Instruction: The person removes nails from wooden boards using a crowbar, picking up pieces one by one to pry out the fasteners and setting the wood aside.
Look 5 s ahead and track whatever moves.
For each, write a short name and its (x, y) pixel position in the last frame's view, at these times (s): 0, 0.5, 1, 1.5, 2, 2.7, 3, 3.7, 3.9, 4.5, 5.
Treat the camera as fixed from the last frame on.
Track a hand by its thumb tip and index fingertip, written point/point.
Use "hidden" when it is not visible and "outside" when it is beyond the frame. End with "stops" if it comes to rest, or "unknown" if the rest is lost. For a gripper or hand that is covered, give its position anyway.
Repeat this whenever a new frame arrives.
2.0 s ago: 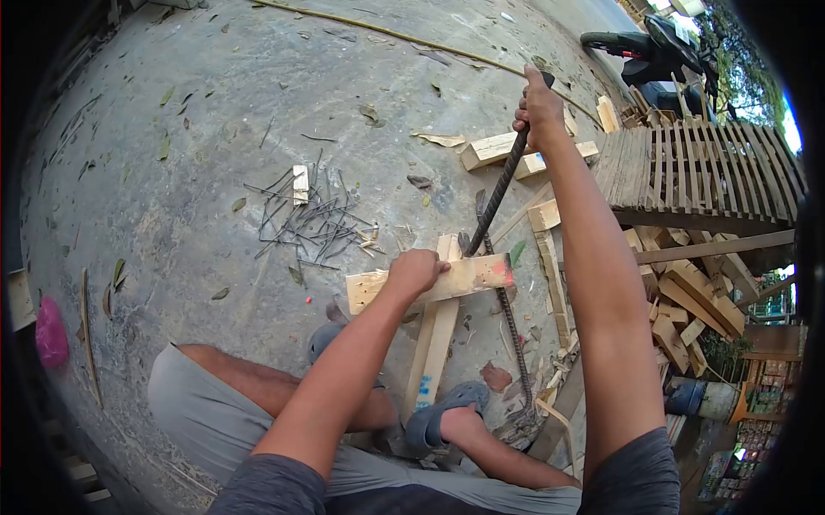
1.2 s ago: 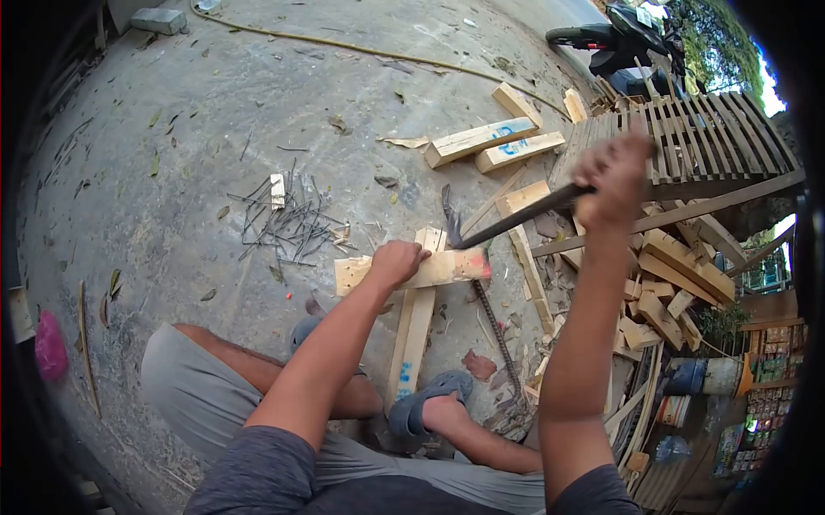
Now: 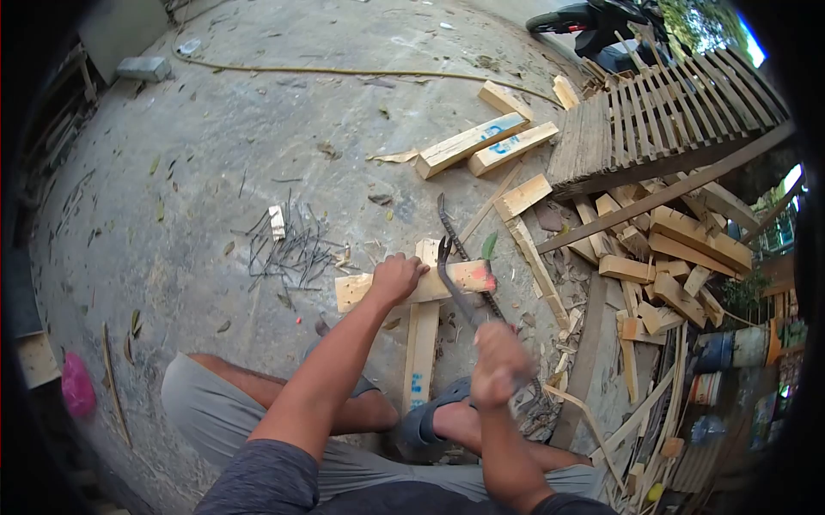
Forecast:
dark hooked steel crowbar: (467, 306) (445, 357) (564, 374) (513, 335) (508, 337) (524, 343) (524, 343) (524, 343) (524, 343) (524, 343) (516, 326)
short board with red-painted end: (419, 283) (504, 332) (546, 362) (501, 353) (606, 391) (594, 350) (490, 315) (621, 356) (723, 420) (619, 470) (497, 405)
pale wooden beam with blue lettering: (423, 328) (423, 328) (423, 328) (423, 328) (431, 286) (513, 135) stops
orange-sided wooden beam: (663, 319) (663, 319) (663, 319) (663, 319) (663, 319) (661, 339) (652, 336) (634, 427) (575, 400) (412, 327) (416, 317)
splintered whitish wood stick: (630, 367) (630, 367) (630, 367) (630, 367) (630, 367) (630, 367) (630, 367) (628, 358) (585, 343) (560, 329) (560, 329)
left hand: (422, 269)/(416, 266) (432, 265)/(443, 268) (408, 332)/(408, 279) (403, 319)/(365, 297) (451, 345)/(435, 314) (437, 276)/(432, 244) (399, 345)/(366, 302) (421, 303)/(419, 276) (429, 308)/(425, 239) (359, 329)/(362, 264) (381, 341)/(403, 303)
right hand: (493, 361)/(489, 365) (430, 442)/(440, 446) (612, 384)/(602, 396) (550, 383)/(538, 379) (528, 380)/(509, 385) (644, 339)/(632, 342) (642, 334)/(635, 330) (627, 474)/(616, 458) (587, 458)/(567, 441) (412, 400)/(423, 378) (513, 381)/(530, 376)

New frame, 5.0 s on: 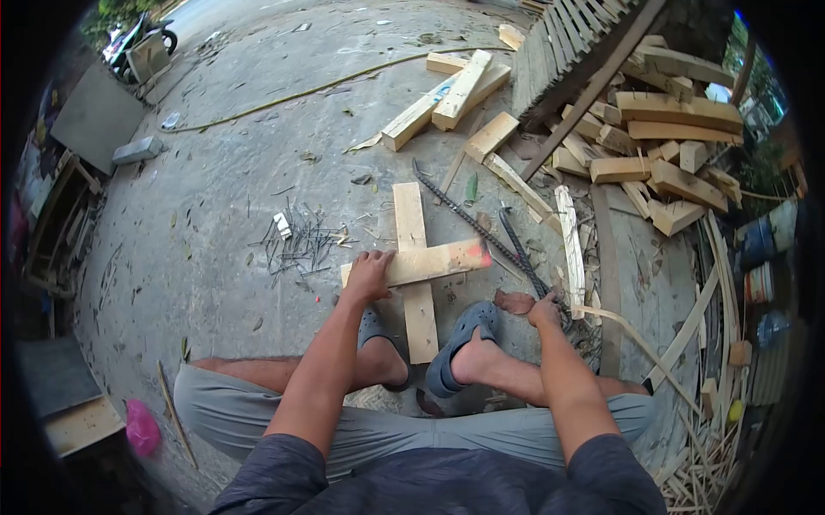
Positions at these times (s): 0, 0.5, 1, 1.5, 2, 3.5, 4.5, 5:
dark hooked steel crowbar: (522, 255) (521, 262) (536, 224) (445, 204) (421, 198) hidden (440, 279) (491, 277)
short board with red-painted end: (419, 264) (392, 251) (373, 237) (357, 224) (372, 215) (526, 268) (422, 289) (526, 252)
left hand: (384, 292)/(394, 252) (379, 272)/(390, 243) (379, 273)/(390, 238) (376, 260)/(389, 233) (396, 246)/(402, 228) (335, 236)/(326, 235) (403, 307)/(411, 271) (409, 301)/(415, 270)
right hand: (535, 309)/(553, 301) (551, 314)/(557, 310) (587, 189)/(574, 195) (477, 91)/(461, 128) (439, 138)/(427, 162) (606, 319)/(597, 338) (442, 351)/(464, 334) (455, 385)/(473, 367)

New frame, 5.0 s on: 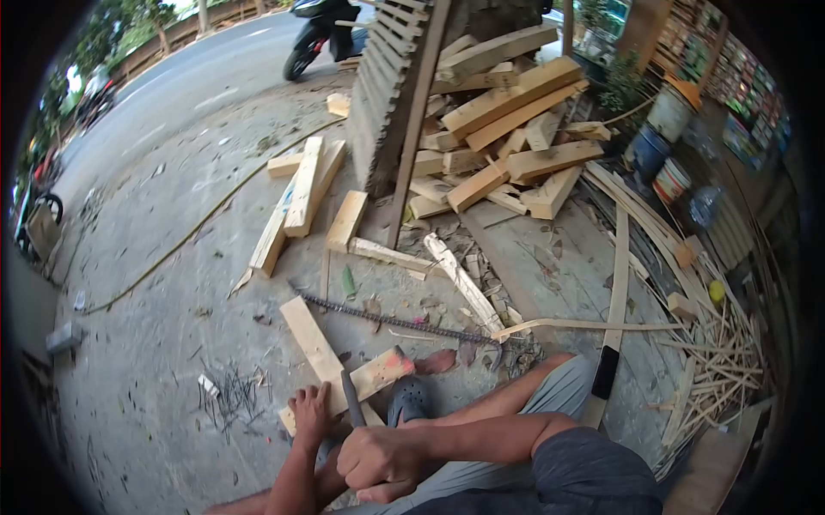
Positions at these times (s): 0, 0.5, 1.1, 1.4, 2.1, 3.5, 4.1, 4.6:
dark hooked steel crowbar: (353, 402) (317, 370) (290, 342) (313, 328) (452, 357) (323, 456) (309, 408) (307, 355)
short board with red-painted end: (351, 389) (338, 384) (313, 387) (316, 387) (352, 394) (353, 408) (361, 399) (347, 406)
left hand: (337, 413)/(327, 386) (333, 403)/(325, 387) (346, 406)/(326, 384) (347, 401)/(332, 385) (321, 403)/(298, 377) (342, 432)/(334, 396) (344, 414)/(336, 394) (355, 409)/(345, 399)
right hand: (366, 496)/(377, 475) (294, 444)/(317, 435) (231, 266)/(244, 274) (269, 235)/(273, 252) (485, 288)/(481, 320) (371, 504)/(388, 492) (307, 449)/(338, 451) (249, 269)/(260, 280)

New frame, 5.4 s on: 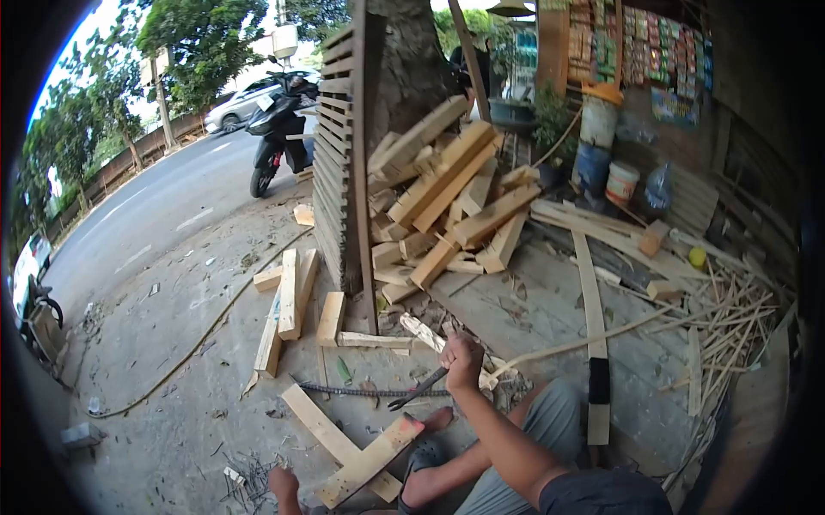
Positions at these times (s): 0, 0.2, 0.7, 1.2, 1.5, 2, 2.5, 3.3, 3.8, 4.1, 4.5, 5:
dark hooked steel crowbar: (425, 384) (465, 364) (423, 389) (427, 397) (430, 398) (441, 394) (465, 386) (404, 367) (417, 377) (407, 391) (307, 390) (279, 406)
short board with red-painted end: (371, 460) (371, 457) (335, 426) (350, 439) (332, 425) (277, 475) (277, 475) (273, 460) (342, 439) (334, 431) (338, 446) (319, 430)
left hand: (296, 470)/(289, 472) (376, 486)/(352, 451) (345, 435)/(319, 425) (358, 446)/(337, 442) (334, 450)/(332, 435) (315, 460)/(292, 460) (376, 450)/(345, 437) (294, 484)/(268, 482) (338, 466)/(321, 435) (338, 457)/(314, 428) (340, 465)/(321, 437) (323, 449)/(299, 434)
right hand: (451, 336)/(451, 356) (458, 346)/(461, 361) (435, 368)/(438, 369) (453, 362)/(456, 362) (465, 370)/(466, 371) (465, 361)/(466, 362) (460, 364)/(461, 368) (391, 355)/(394, 349) (399, 368)/(402, 373) (392, 358)/(402, 381) (319, 325)/(320, 368) (254, 322)/(268, 351)

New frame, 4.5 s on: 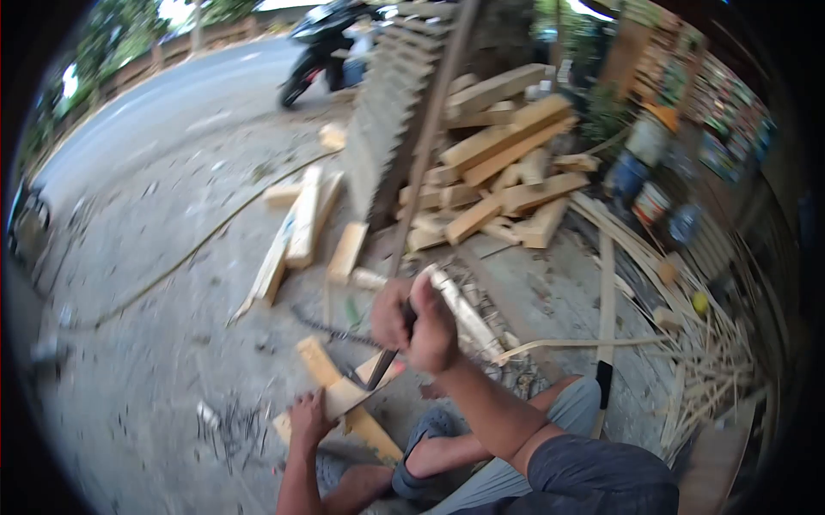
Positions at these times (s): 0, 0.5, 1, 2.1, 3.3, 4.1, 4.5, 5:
dark hooked steel crowbar: (385, 359) (286, 366) (241, 347) (344, 425) (209, 367) (327, 396) (350, 419) (430, 390)
short board with red-painted end: (338, 400) (314, 382) (307, 379) (304, 374) (288, 385) (304, 366) (320, 359) (347, 360)
left hand: (339, 425)/(322, 389) (321, 403)/(295, 381) (314, 399)/(290, 372) (304, 373)/(309, 366) (307, 399)/(286, 368) (301, 359)/(301, 355) (290, 371)/(294, 366) (240, 410)/(245, 409)
right hand: (428, 272)/(401, 329) (294, 245)/(301, 286) (238, 236)/(251, 270) outside/(381, 509) (186, 328)/(193, 329) (348, 455)/(367, 453) (385, 492)/(407, 485) (417, 390)/(429, 394)

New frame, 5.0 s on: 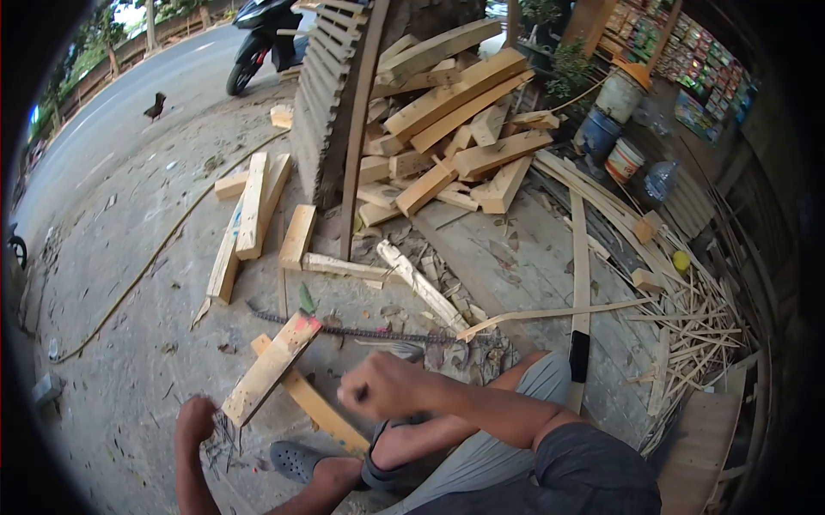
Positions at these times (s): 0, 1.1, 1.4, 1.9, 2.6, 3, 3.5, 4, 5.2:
dark hooked steel crowbar: (361, 394) (413, 369) (413, 369) (413, 369) (413, 369) (413, 369) (413, 369) (411, 346) (304, 344)
short board with red-painted end: (271, 368) (180, 388) (212, 388) (253, 373) (259, 382) (270, 398) (303, 423) (285, 413) (286, 402)
orange-sided wooden beam: (309, 399) (312, 381) (301, 283) (283, 186) stops
splintered whitish wood stick: (423, 287) (423, 287) (423, 287) (421, 284) (312, 407) (322, 415) stops
long thin wooden strip: (561, 312) (561, 312) (561, 312) (561, 312) (510, 352) (481, 271) stops
left hand: (207, 417)/(212, 415) (204, 372)/(206, 380) (237, 376)/(238, 383) (260, 373)/(264, 385) (260, 392)/(235, 382) (271, 410)/(249, 396) (307, 440)/(289, 406) (306, 421)/(279, 396) (292, 403)/(280, 390)
right hand: (347, 395)/(363, 398) (329, 430)/(336, 393) (289, 320)/(302, 291) (429, 307)/(443, 288) (316, 429)/(331, 427) (369, 426)/(376, 410) (443, 412)/(461, 404) (438, 364)/(438, 350) (345, 366)/(343, 352)

